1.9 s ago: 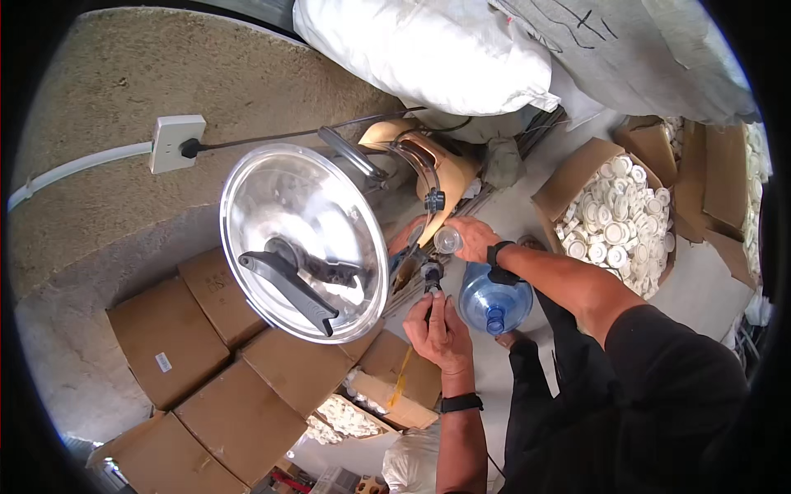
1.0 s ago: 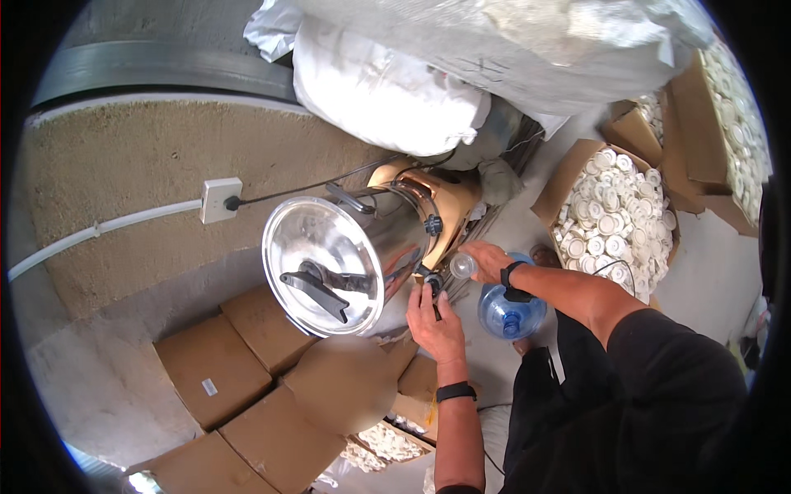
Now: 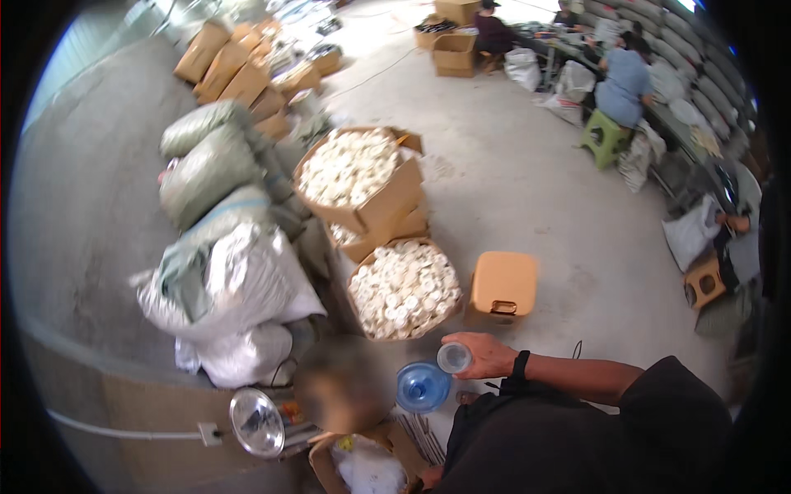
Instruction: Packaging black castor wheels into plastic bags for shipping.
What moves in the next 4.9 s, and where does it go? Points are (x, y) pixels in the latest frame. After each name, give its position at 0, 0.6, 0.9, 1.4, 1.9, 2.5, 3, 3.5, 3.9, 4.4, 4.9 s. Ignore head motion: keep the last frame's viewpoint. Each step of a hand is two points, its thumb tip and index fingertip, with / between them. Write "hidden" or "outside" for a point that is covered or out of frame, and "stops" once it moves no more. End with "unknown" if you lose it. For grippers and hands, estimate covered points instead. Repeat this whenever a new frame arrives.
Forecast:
clear plastic drinking bottle: (454, 358) (715, 318) (742, 263) (751, 197) hidden (763, 201) (712, 314) (717, 311) (733, 267) (744, 296) hidden
left hand: (436, 481)/(431, 481) (456, 390)/(452, 393) (463, 370)/(458, 374) (457, 333)/(452, 337) (503, 292)/(497, 295) (511, 310)/(503, 312) (514, 321)/(506, 320) (548, 296)/(538, 300) (593, 261)/(585, 261) (647, 265)/(641, 265) (676, 295)/(669, 296)
right hand: (456, 375)/(445, 340) (699, 340)/(711, 272) (738, 277)/(738, 248) (750, 221)/(754, 194) unknown

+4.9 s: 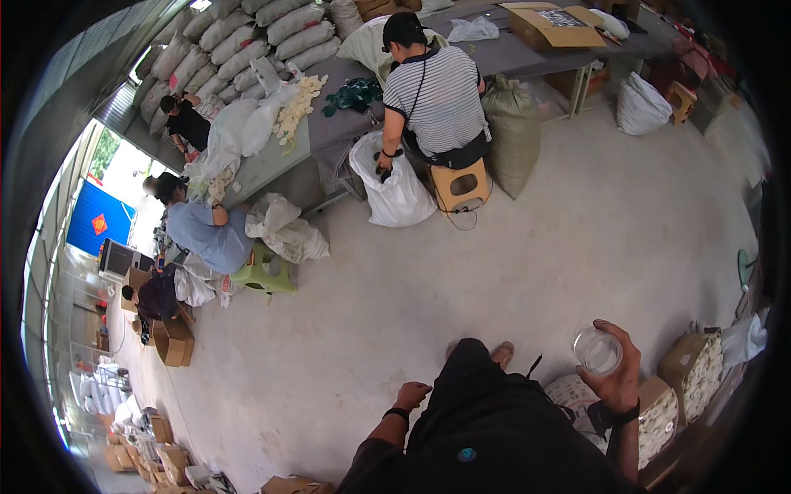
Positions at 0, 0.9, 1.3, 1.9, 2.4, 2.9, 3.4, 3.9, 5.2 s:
clear plastic drinking bottle: (597, 351) (609, 107) (651, 95) (674, 72) (663, 46) (694, 59) hidden hidden hidden
left hand: (431, 386)/(430, 389) (487, 252)/(484, 261) (527, 233)/(522, 241) (588, 205)/(582, 212) (601, 146)/(595, 154) (633, 133)/(630, 139) (659, 139)/(653, 143) (669, 118)/(667, 120) (710, 135)/(708, 137)
right hand: (580, 373)/(603, 326) (606, 127)/(603, 92) (649, 108)/(645, 81) (677, 85)/(669, 61) (663, 51)/(658, 40) (694, 64)/(690, 53) unknown

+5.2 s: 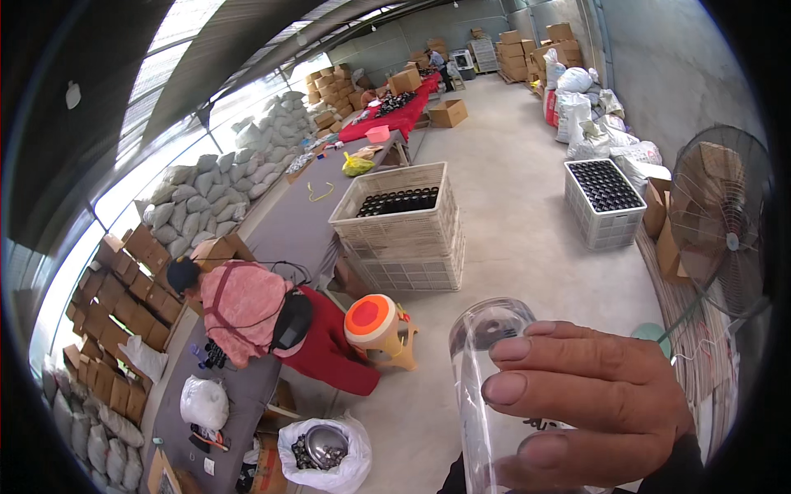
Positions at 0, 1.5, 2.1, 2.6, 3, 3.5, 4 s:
clear plastic drinking bottle: (509, 401) (544, 122) (521, 101) (515, 86) (506, 78) (505, 73) (496, 68)
left hand: outside (502, 264)/(501, 271) (485, 180)/(484, 186) (491, 154)/(491, 160) (494, 149)/(496, 151) (485, 104)/(485, 107) (490, 114)/(490, 114)
right hand: (484, 465)/(493, 422) (542, 129)/(540, 117) (520, 105)/(520, 99) (514, 89)/(513, 85) (506, 81)/(505, 77) (504, 75)/(505, 72) (496, 70)/(495, 67)

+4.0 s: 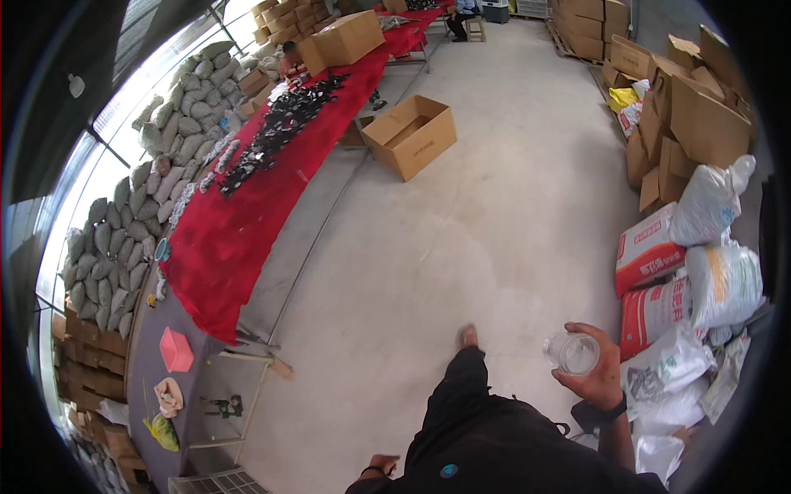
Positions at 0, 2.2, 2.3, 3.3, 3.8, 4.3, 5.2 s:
clear plastic drinking bottle: (572, 352) (536, 7) (534, 7) outside outside outside outside
left hand: (403, 456)/(398, 463) (499, 67)/(497, 71) (499, 66)/(497, 70) (505, 33)/(501, 35) (497, 18)/(495, 20) (499, 13)/(497, 15) outside/(479, 0)
right hand: (557, 375)/(574, 329) (534, 9)/(535, 6) (532, 8)/(534, 6) outside outside outside outside

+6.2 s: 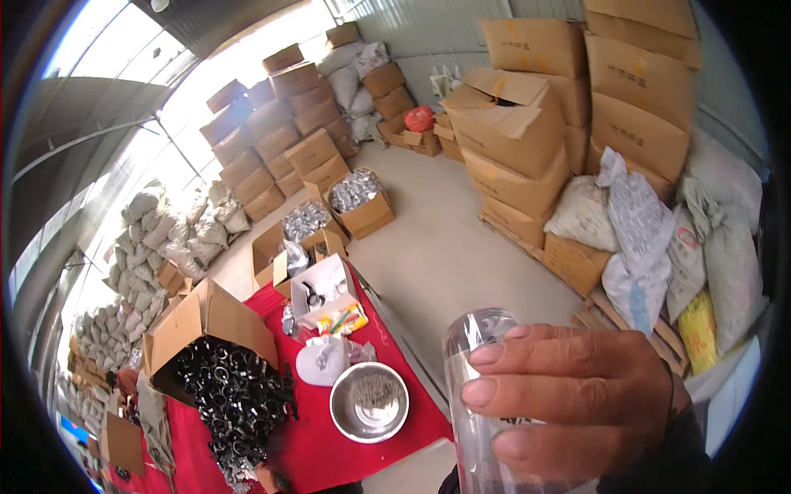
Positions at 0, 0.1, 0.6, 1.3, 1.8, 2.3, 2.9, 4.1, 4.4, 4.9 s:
clear plastic drinking bottle: (497, 401) (492, 283) (452, 63) (393, 97) (386, 124) (360, 136) (311, 156) (214, 226) (204, 236) (184, 263)
left hand: (422, 463)/(421, 464) (427, 443)/(426, 445) (432, 342)/(433, 347) (448, 315)/(452, 321) (452, 293)/(456, 300) (447, 250)/(451, 257) (390, 240)/(393, 246) (293, 266)/(299, 266) unknown
right hand: (499, 458)/(509, 434) (501, 352)/(505, 310) (467, 80)/(463, 59) (395, 102)/(392, 93) (387, 132)/(381, 120) (364, 141)/(353, 135) (315, 158)/(306, 156) (218, 226)/(211, 228) (207, 236)/(201, 238) (186, 263)/(181, 266)

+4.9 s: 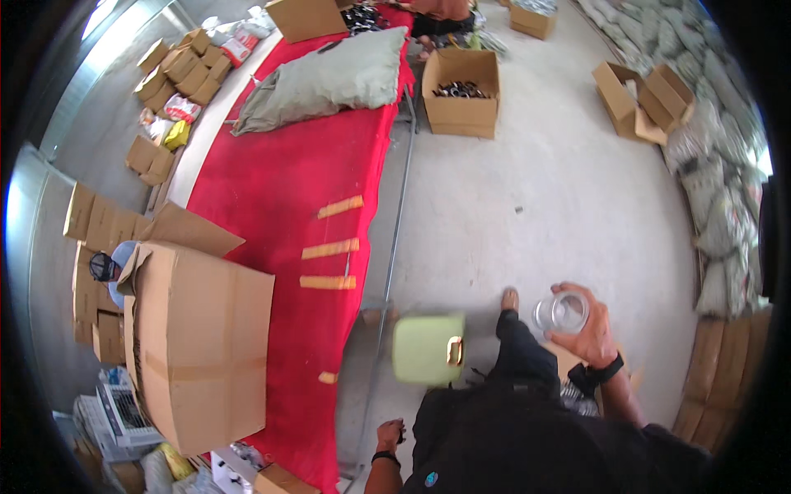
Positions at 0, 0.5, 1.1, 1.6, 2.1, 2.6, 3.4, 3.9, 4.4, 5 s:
clear plastic drinking bottle: (562, 312) (614, 159) outside outside outside outside outside outside outside outside
black bottle lid: (400, 432) (464, 338) hidden hidden hidden hidden (514, 49) outside outside outside
left hand: (402, 418)/(404, 420) (460, 325)/(458, 329) (468, 258)/(467, 266) (455, 191)/(453, 202) (495, 169)/(494, 179) (532, 143)/(531, 151) (509, 44)/(514, 47) outside outside outside
right hand: (549, 334)/(562, 287) (608, 175)/(607, 140) outside outside outside outside outside outside outside outside

